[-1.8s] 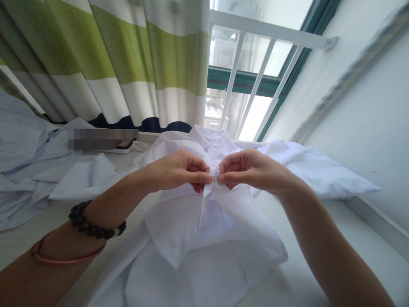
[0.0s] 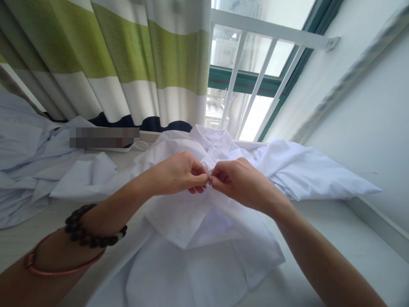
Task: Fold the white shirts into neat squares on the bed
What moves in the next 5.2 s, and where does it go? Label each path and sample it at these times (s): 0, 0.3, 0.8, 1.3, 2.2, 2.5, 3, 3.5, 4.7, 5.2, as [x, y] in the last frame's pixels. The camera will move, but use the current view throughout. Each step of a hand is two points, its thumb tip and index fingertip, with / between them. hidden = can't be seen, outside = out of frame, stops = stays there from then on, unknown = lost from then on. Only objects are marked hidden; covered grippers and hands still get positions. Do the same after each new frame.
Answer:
left hand: [212, 180]/[207, 191] [210, 177]/[205, 189] [214, 183]/[208, 188] [209, 181]/[203, 190] [215, 178]/[205, 192] [217, 177]/[209, 189] [213, 176]/[209, 185] [208, 178]/[197, 191] [214, 183]/[203, 192] [212, 182]/[204, 196]
right hand: [212, 179]/[215, 188] [213, 180]/[215, 184] [212, 183]/[216, 184] [213, 179]/[215, 185] [218, 181]/[223, 184] [219, 183]/[230, 189] [213, 179]/[219, 189] [214, 181]/[219, 192] [219, 181]/[223, 194] [218, 183]/[226, 194]

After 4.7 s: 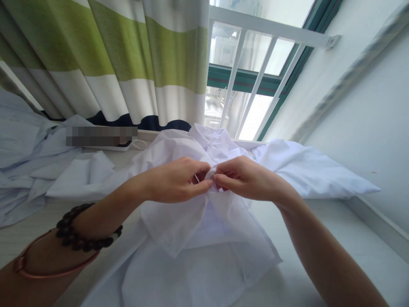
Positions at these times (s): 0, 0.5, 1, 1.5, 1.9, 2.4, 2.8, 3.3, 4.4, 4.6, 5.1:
white button-up shirt: [211, 198] [211, 197] [209, 203] [209, 206] [211, 206] [208, 207] [209, 210] [212, 202] [209, 206] [208, 206] [207, 203]
left hand: [211, 182]/[200, 191] [210, 181]/[201, 195] [208, 189]/[197, 198] [211, 198]/[200, 208] [213, 199]/[204, 211] [208, 195]/[194, 210] [210, 195]/[194, 208] [213, 187]/[202, 201] [209, 204]/[201, 209] [208, 186]/[204, 187] [186, 191]/[194, 190]
right hand: [217, 180]/[221, 193] [216, 182]/[224, 194] [216, 191]/[218, 201] [215, 199]/[219, 208] [219, 200]/[224, 210] [213, 198]/[218, 207] [220, 196]/[232, 210] [217, 192]/[231, 207] [212, 211]/[220, 219] [226, 200]/[224, 201] [230, 186]/[225, 179]

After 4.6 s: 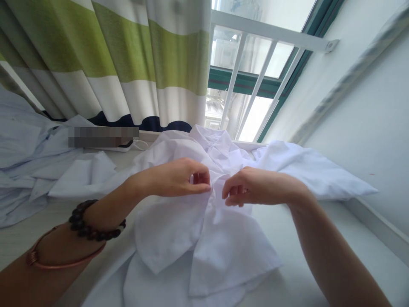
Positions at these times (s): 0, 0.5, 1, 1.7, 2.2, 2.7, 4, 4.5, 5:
white button-up shirt: [210, 206] [207, 203] [212, 216] [212, 228] [199, 193] [194, 206] [200, 206] [195, 194] [194, 189]
left hand: [210, 187]/[205, 188] [187, 191]/[195, 191] [196, 168]/[200, 157] [196, 167]/[189, 157] [175, 102]/[171, 98] [191, 164]/[191, 154] [194, 143]/[201, 144] [194, 132]/[199, 132] [200, 130]/[199, 132]
right hand: [227, 200]/[225, 202] [231, 187]/[226, 180] [235, 163]/[237, 159] [227, 172]/[227, 173] [237, 119]/[236, 114] [222, 157]/[231, 148] [227, 149]/[221, 148] [209, 138]/[206, 131] [206, 135]/[207, 133]

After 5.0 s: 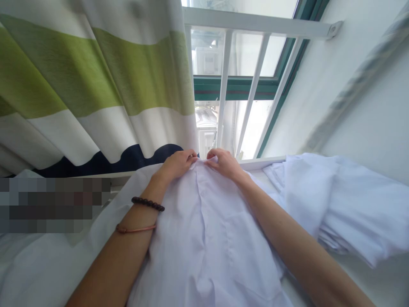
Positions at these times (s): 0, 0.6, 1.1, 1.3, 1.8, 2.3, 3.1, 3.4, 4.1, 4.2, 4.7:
white button-up shirt: [204, 254] [204, 265] [206, 273] [205, 270] outside outside outside outside outside hidden hidden
left hand: [197, 159]/[197, 161] [196, 173]/[200, 161] [198, 169]/[194, 169] [198, 165]/[195, 167] [199, 185]/[199, 184] [208, 190]/[195, 194] [212, 198]/[210, 187] [210, 201]/[208, 183] [209, 219]/[211, 198] [209, 218]/[210, 195] [209, 233]/[205, 206]
right hand: [206, 163]/[207, 161] [209, 162]/[206, 159] [206, 166]/[209, 168] [205, 164]/[208, 166] [203, 205]/[217, 211] [221, 220]/[238, 225] [205, 264]/[218, 257] [219, 256]/[218, 242] [232, 262]/[214, 244] [232, 260]/[217, 235] [231, 260]/[225, 223]

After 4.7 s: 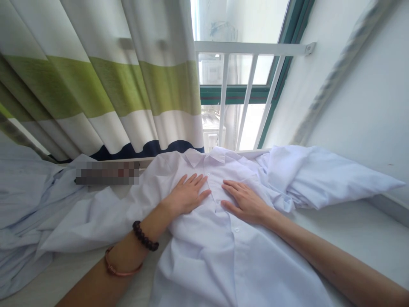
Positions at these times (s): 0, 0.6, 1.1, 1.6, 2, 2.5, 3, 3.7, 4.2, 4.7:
white button-up shirt: [227, 230] [237, 233] [238, 239] [238, 239] [238, 239] [227, 239] [237, 239] [238, 236] [220, 235] [221, 235]
left hand: [209, 191]/[207, 178] [205, 201]/[204, 185] [201, 209]/[202, 188] [192, 214]/[190, 197] [225, 212]/[230, 192] [228, 219]/[233, 202] [228, 219]/[233, 202] [227, 218]/[233, 202] [221, 204]/[224, 188] [213, 213]/[217, 193]
right hand: [223, 204]/[221, 187] [230, 202]/[230, 185] [257, 190]/[252, 180] [278, 164]/[281, 150] [285, 161]/[286, 154] [296, 160]/[298, 161] [289, 150]/[287, 134] outside [296, 166]/[293, 159] [289, 180]/[286, 181]

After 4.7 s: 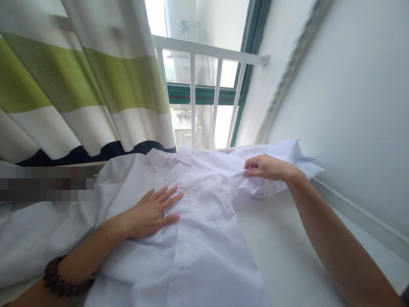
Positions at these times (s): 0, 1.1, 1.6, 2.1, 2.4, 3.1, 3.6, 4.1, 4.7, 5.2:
white button-up shirt: [180, 239] [188, 241] [182, 224] [184, 226] [187, 231] [195, 231] [195, 235] [192, 228] [192, 219] [196, 217]
left hand: [177, 217]/[183, 195] [158, 159]/[168, 157] [155, 146]/[155, 145] [168, 170]/[167, 160] [168, 185]/[169, 174] [172, 192]/[171, 180] [177, 237]/[172, 242] [159, 269]/[182, 227] [141, 155]/[142, 157] [156, 150]/[158, 147]
right hand: [246, 176]/[245, 177] [198, 160]/[190, 153] [190, 139]/[188, 137] [180, 167]/[185, 155] [182, 178]/[186, 166] [192, 182]/[194, 170] [198, 224]/[201, 220] [194, 199]/[198, 185] [218, 148]/[217, 148] [201, 153]/[202, 143]

